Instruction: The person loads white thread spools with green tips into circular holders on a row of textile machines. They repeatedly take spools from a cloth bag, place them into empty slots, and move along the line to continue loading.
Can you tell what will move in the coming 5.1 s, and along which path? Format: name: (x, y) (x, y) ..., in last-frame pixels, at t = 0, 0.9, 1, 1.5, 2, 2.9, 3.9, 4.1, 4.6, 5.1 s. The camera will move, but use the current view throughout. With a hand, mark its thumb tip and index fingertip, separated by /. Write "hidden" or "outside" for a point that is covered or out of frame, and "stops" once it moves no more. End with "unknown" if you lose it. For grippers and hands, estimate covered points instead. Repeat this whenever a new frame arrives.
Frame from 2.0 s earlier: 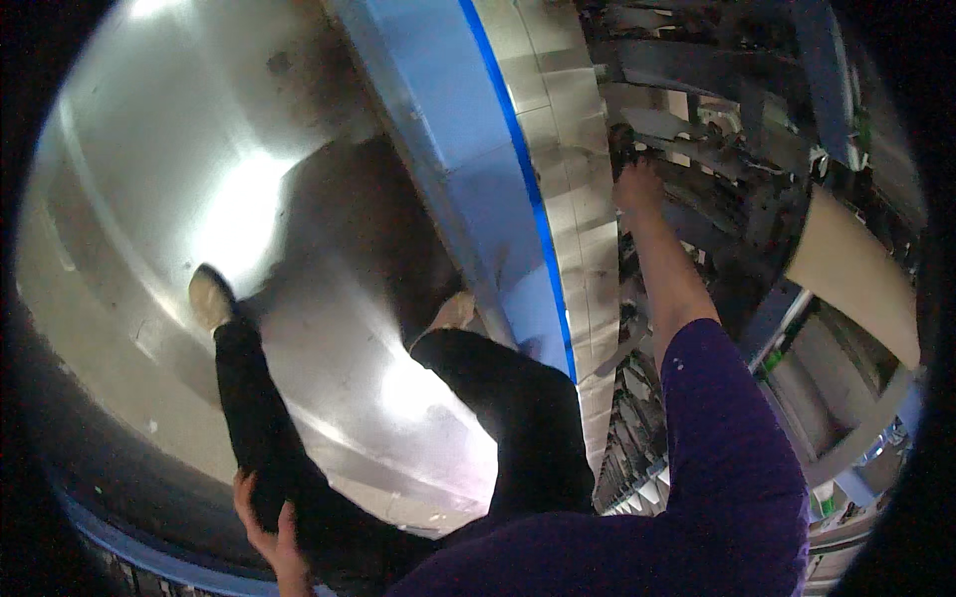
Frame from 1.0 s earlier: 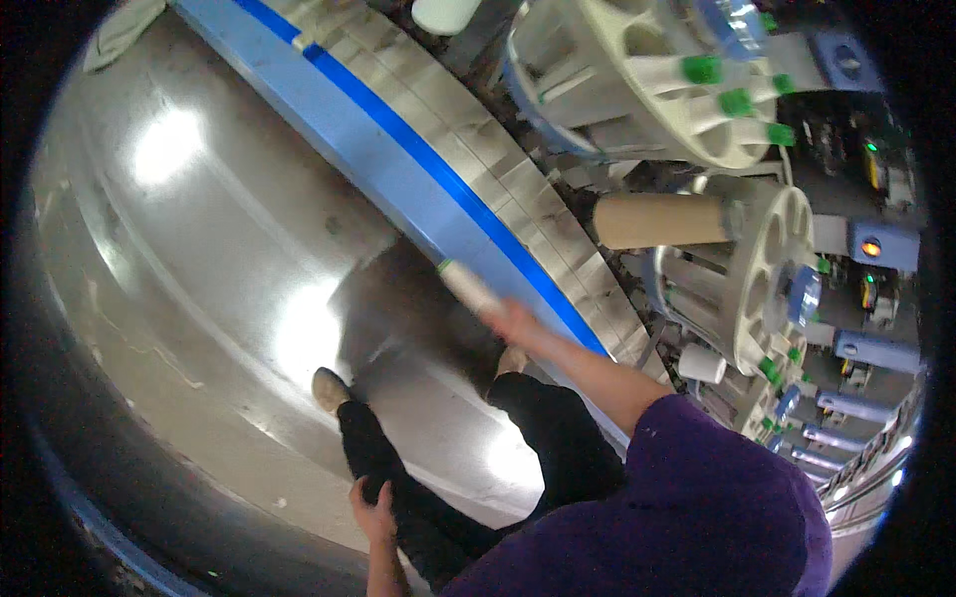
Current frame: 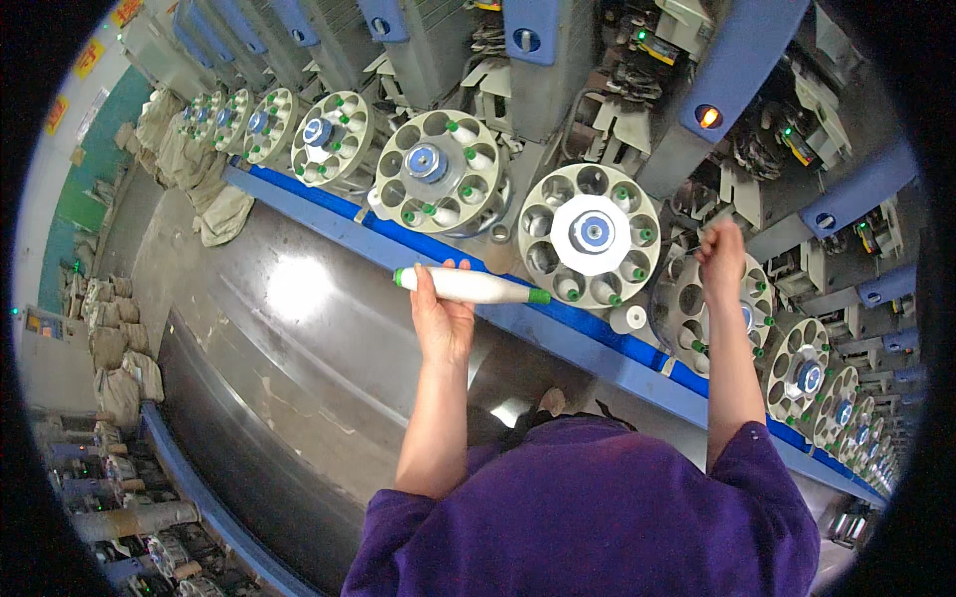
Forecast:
left hand: (418, 269)/(430, 267) (543, 243)/(548, 217) (549, 256)/(564, 231) (593, 221)/(602, 200) (761, 468)/(767, 466) (806, 523)/(805, 519) (840, 512)/(840, 507) (848, 495)/(847, 491) unknown
right hand: (709, 218)/(702, 223) (699, 118)/(690, 137) (698, 117)/(688, 135) (707, 285)/(698, 287) (711, 478)/(707, 474) outside outside (822, 583)/(820, 583) outside unknown

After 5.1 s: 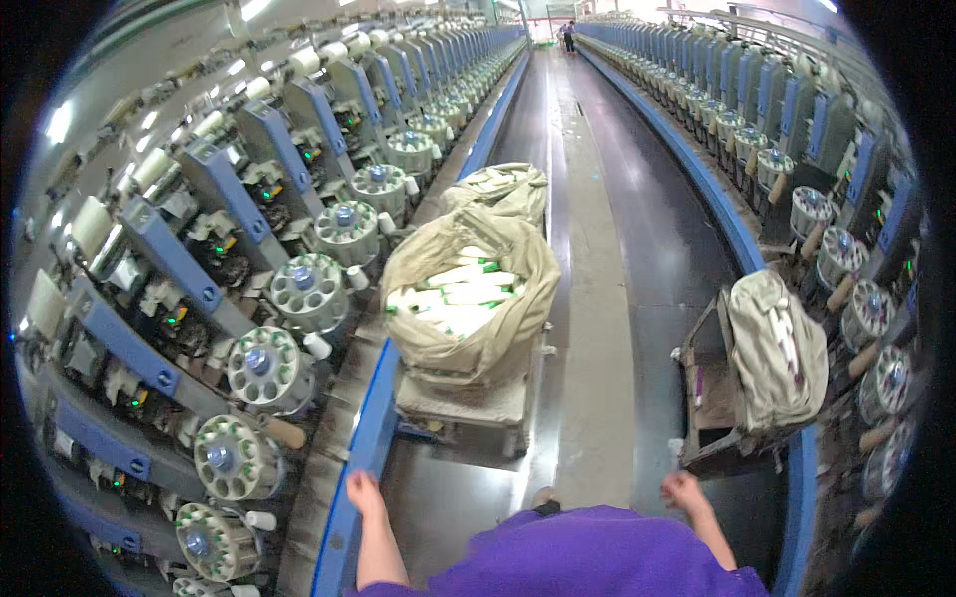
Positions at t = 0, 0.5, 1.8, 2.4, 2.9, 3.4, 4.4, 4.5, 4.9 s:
bunch of white thread spools with green tips: hidden hidden (491, 213) (486, 136) (432, 132) (411, 158) (383, 186) stops
left hand: (367, 470)/(367, 470) (501, 201)/(500, 202) (494, 207)/(484, 211) (471, 135)/(467, 141) (424, 129)/(421, 131) (404, 156)/(401, 160) (386, 185)/(382, 180) (390, 182)/(386, 178) (378, 186)/(366, 190)
right hand: (668, 482)/(669, 485) (716, 342)/(722, 347) (528, 165)/(520, 173) (484, 130)/(484, 137) (436, 117)/(436, 119) (412, 153)/(415, 157) (387, 166)/(392, 168) (382, 165)/(388, 168) (382, 180)/(381, 183)

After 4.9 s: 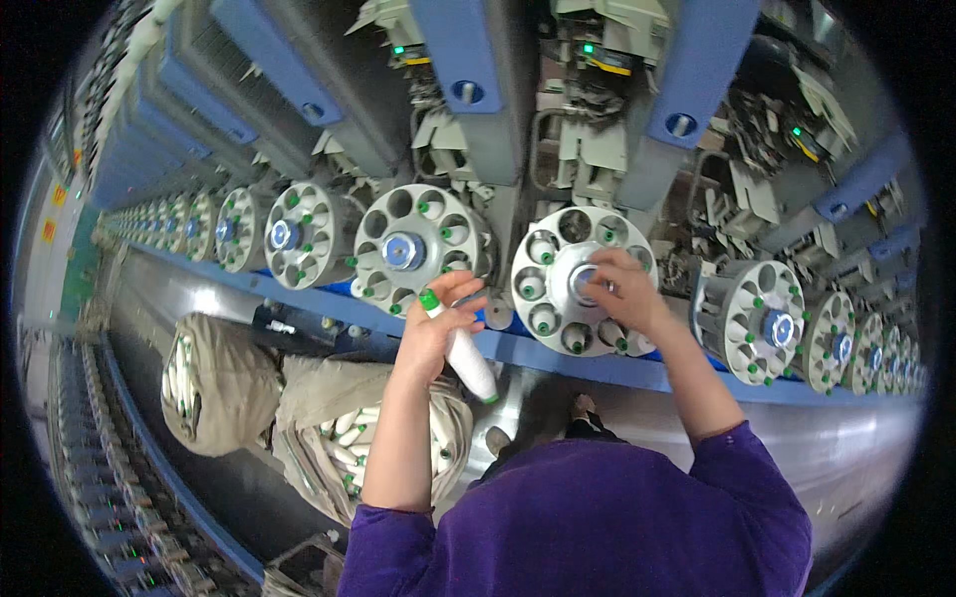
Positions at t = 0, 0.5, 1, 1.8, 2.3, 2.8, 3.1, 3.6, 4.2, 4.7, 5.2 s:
bunch of white thread spools with green tips: (462, 351) (403, 370) (376, 351) (523, 249) hidden hidden hidden hidden hidden hidden hidden
pair of white thread spools with green tips: hidden hidden hidden hidden hidden (364, 461) (356, 455) (315, 379) (324, 316) (370, 261) (315, 276)
left hand: (468, 319)/(469, 282) (332, 346)/(334, 336) (311, 334)/(315, 325) (515, 234)/(516, 232) (425, 405)/(425, 400) (352, 447)/(333, 441) (351, 445)/(334, 439) (286, 359)/(301, 354) (289, 301)/(304, 291) (359, 234)/(361, 222) (285, 248)/(305, 238)
right hand: (590, 297)/(592, 294) (504, 367)/(518, 377) (444, 359)/(439, 335) (617, 381)/(621, 387) (560, 256)/(568, 249) (418, 422)/(417, 403) (419, 434)/(421, 417) (370, 375)/(378, 387) (403, 287)/(400, 289) (458, 257)/(459, 265) (326, 275)/(332, 266)

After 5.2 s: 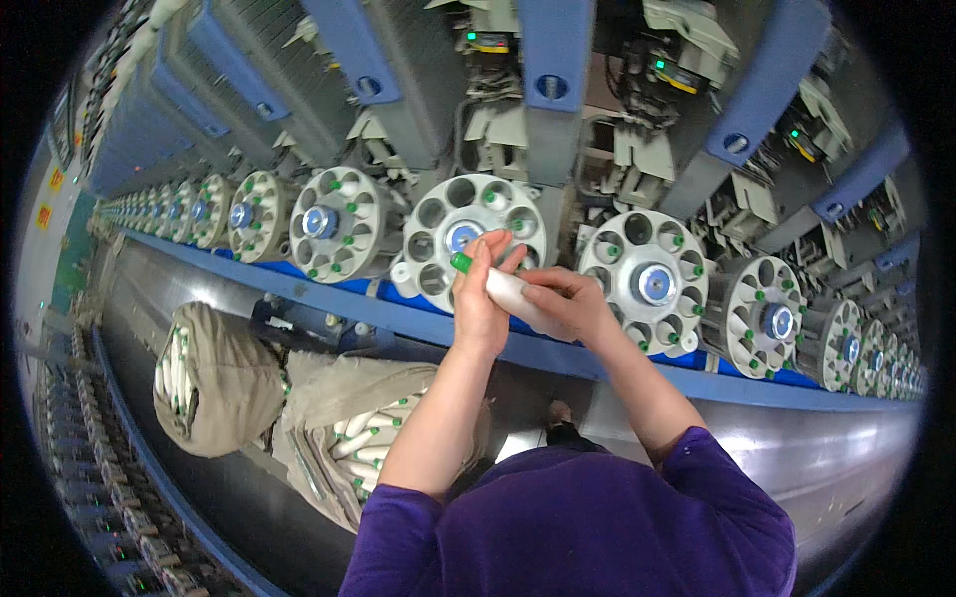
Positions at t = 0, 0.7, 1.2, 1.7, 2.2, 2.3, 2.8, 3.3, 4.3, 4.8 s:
bunch of white thread spools with green tips: hidden hidden hidden hidden (368, 461) (371, 460) (359, 411) (358, 323) (353, 274) (384, 247)
wide-open beige cloth bag of spools: (373, 440) (373, 440) (372, 439) (369, 441) (299, 397) stops
left hand: (473, 246)/(493, 235) (417, 320)/(426, 314) (405, 490)/(392, 491) (393, 486)/(392, 480) (385, 462)/(385, 450) (388, 458)/(389, 448) (328, 375)/(345, 373) (300, 299)/(324, 293) (299, 261)/(322, 251) (356, 230)/(369, 226)
right hand: (532, 295)/(528, 281) (459, 262)/(462, 272) (438, 257)/(442, 243) (426, 453)/(424, 449) (435, 468)/(433, 459) (443, 470)/(441, 454) (379, 395)/(385, 402) (613, 313)/(603, 327) (428, 272)/(421, 281) (581, 262)/(570, 267)

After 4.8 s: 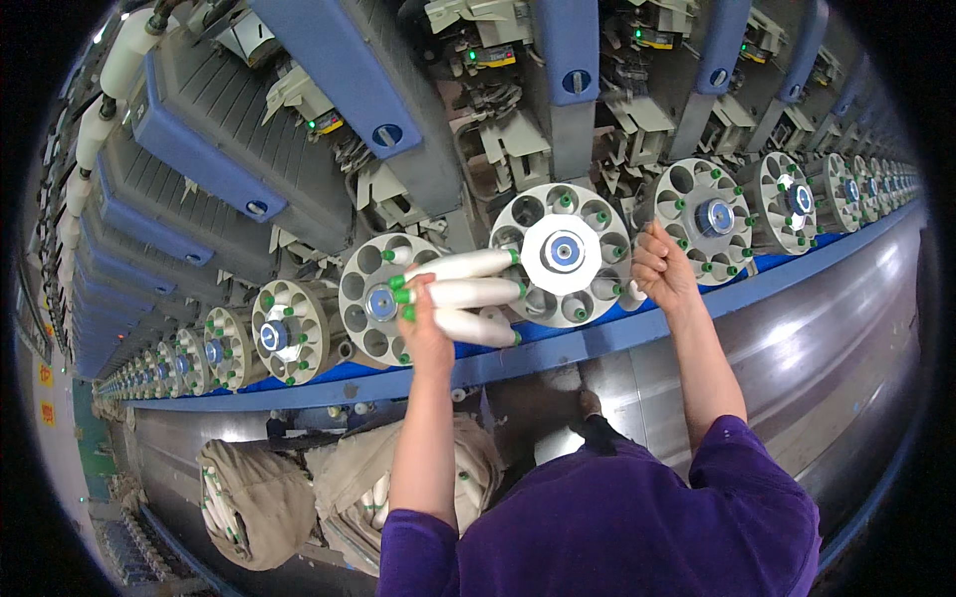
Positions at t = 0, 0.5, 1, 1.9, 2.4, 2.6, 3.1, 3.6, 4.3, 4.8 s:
bunch of white thread spools with green tips: (460, 294) (462, 329) (493, 352) hidden hidden hidden hidden hidden hidden hidden
half-wound white spool on a green tube: hidden hidden hidden hidden hidden hidden hidden hidden (591, 497) (540, 570)
left hand: (421, 288)/(431, 279) (419, 295)/(402, 261) (419, 333)/(426, 325) (579, 379)/(553, 365) (680, 489)/(668, 485) (692, 485)/(674, 491) (712, 443)/(697, 458) (703, 448)/(688, 460) (626, 512)/(600, 525) (568, 581)/(549, 563)
right hand: (656, 223)/(652, 231) (501, 335)/(507, 340) (580, 326)/(595, 352) (578, 246)/(572, 235) (706, 443)/(705, 431) (691, 428)/(692, 419) (647, 291)/(641, 283) (610, 214)/(611, 206) (593, 466)/(598, 506) (603, 482)/(609, 475)

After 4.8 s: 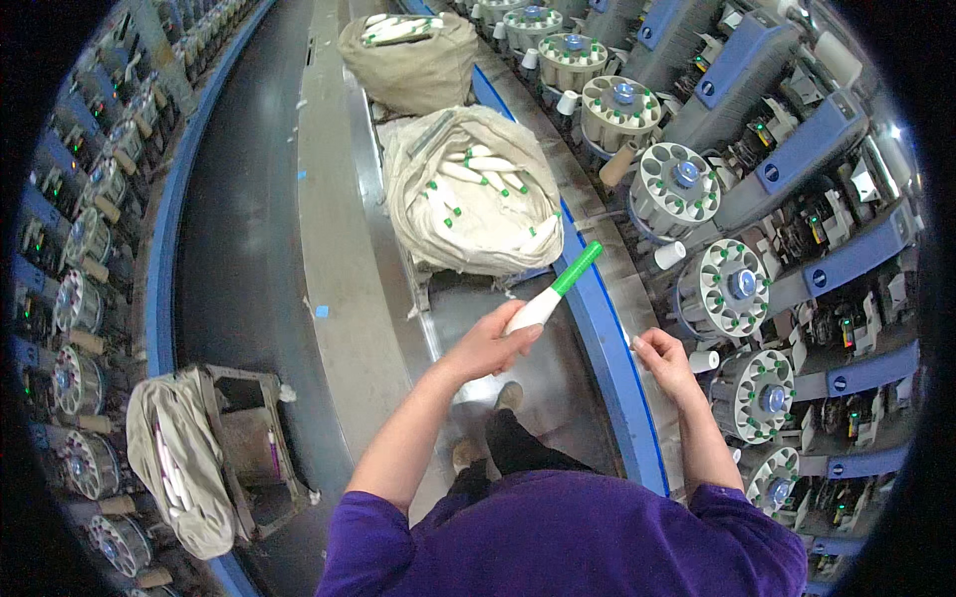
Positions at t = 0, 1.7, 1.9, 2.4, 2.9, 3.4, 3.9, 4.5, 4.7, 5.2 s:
half-wound white spool on a green tube: (544, 300) (340, 110) (351, 109) (387, 87) (380, 79) (380, 127) (382, 144) (425, 110) (450, 109) (559, 117)
left hand: (540, 331)/(536, 314) (321, 136)/(309, 119) (330, 136)/(320, 117) (361, 103)/(373, 89) (363, 69)/(371, 95) (354, 124)/(365, 137) (355, 143)/(370, 147) (390, 121)/(411, 100) (415, 117)/(436, 98) (534, 124)/(534, 110)
right hand: (636, 336)/(634, 346) (341, 121)/(339, 124) (357, 120)/(353, 128) (511, 83)/(502, 84) (599, 101)/(595, 94) (654, 182)/(641, 175) (639, 186)/(631, 188) (599, 155)/(587, 159) (526, 160)/(517, 158) (679, 166)/(673, 170)

